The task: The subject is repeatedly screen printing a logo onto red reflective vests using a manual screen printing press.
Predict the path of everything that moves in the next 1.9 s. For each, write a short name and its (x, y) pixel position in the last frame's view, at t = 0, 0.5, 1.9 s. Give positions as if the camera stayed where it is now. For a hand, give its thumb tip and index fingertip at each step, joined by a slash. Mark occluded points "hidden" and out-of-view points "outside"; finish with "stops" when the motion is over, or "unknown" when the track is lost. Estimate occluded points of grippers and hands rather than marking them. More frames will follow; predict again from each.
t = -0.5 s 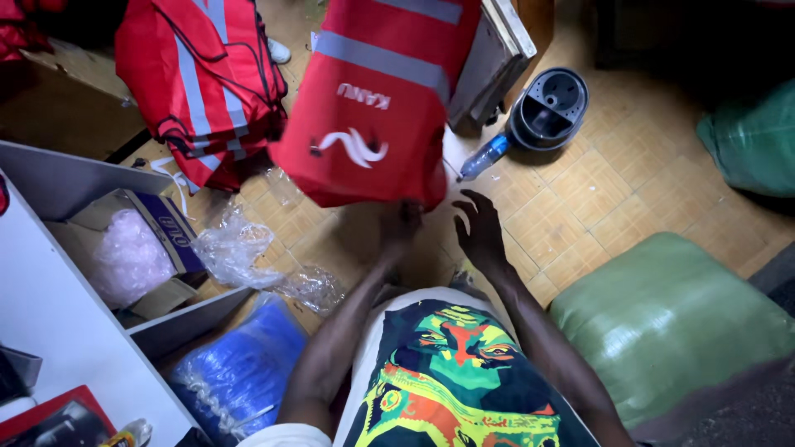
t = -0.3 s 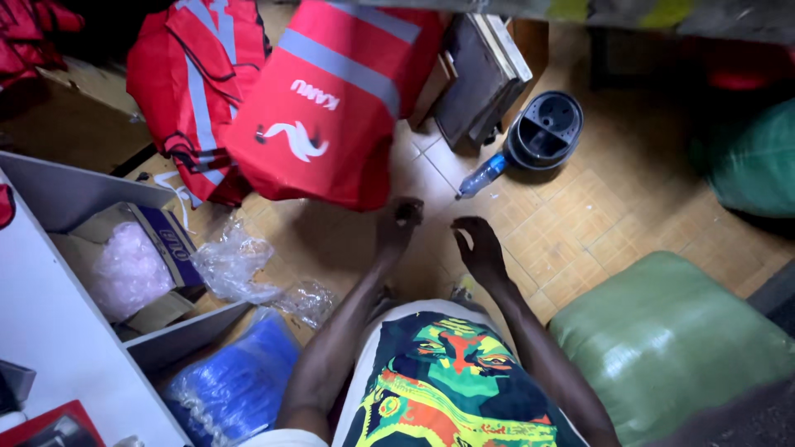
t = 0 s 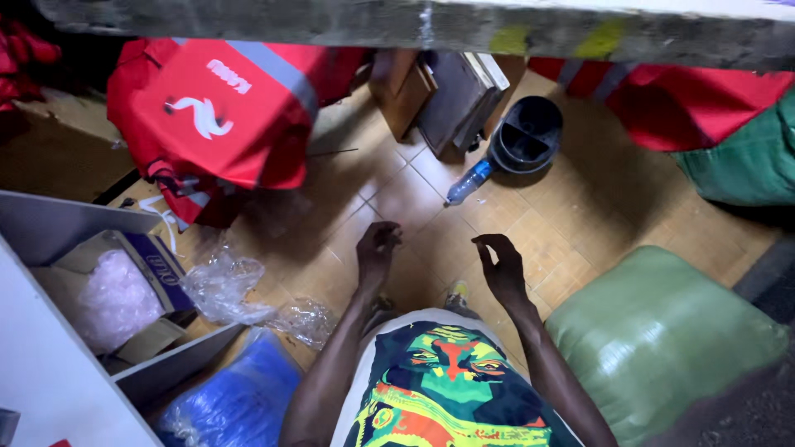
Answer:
red reflective vest with KANU logo: (677, 102) (677, 102) (441, 150)
left hand: (398, 232)/(397, 225) (424, 249)/(427, 242) (367, 223)/(358, 235)
right hand: (481, 244)/(473, 240) (475, 245)/(467, 243) (471, 228)/(475, 234)

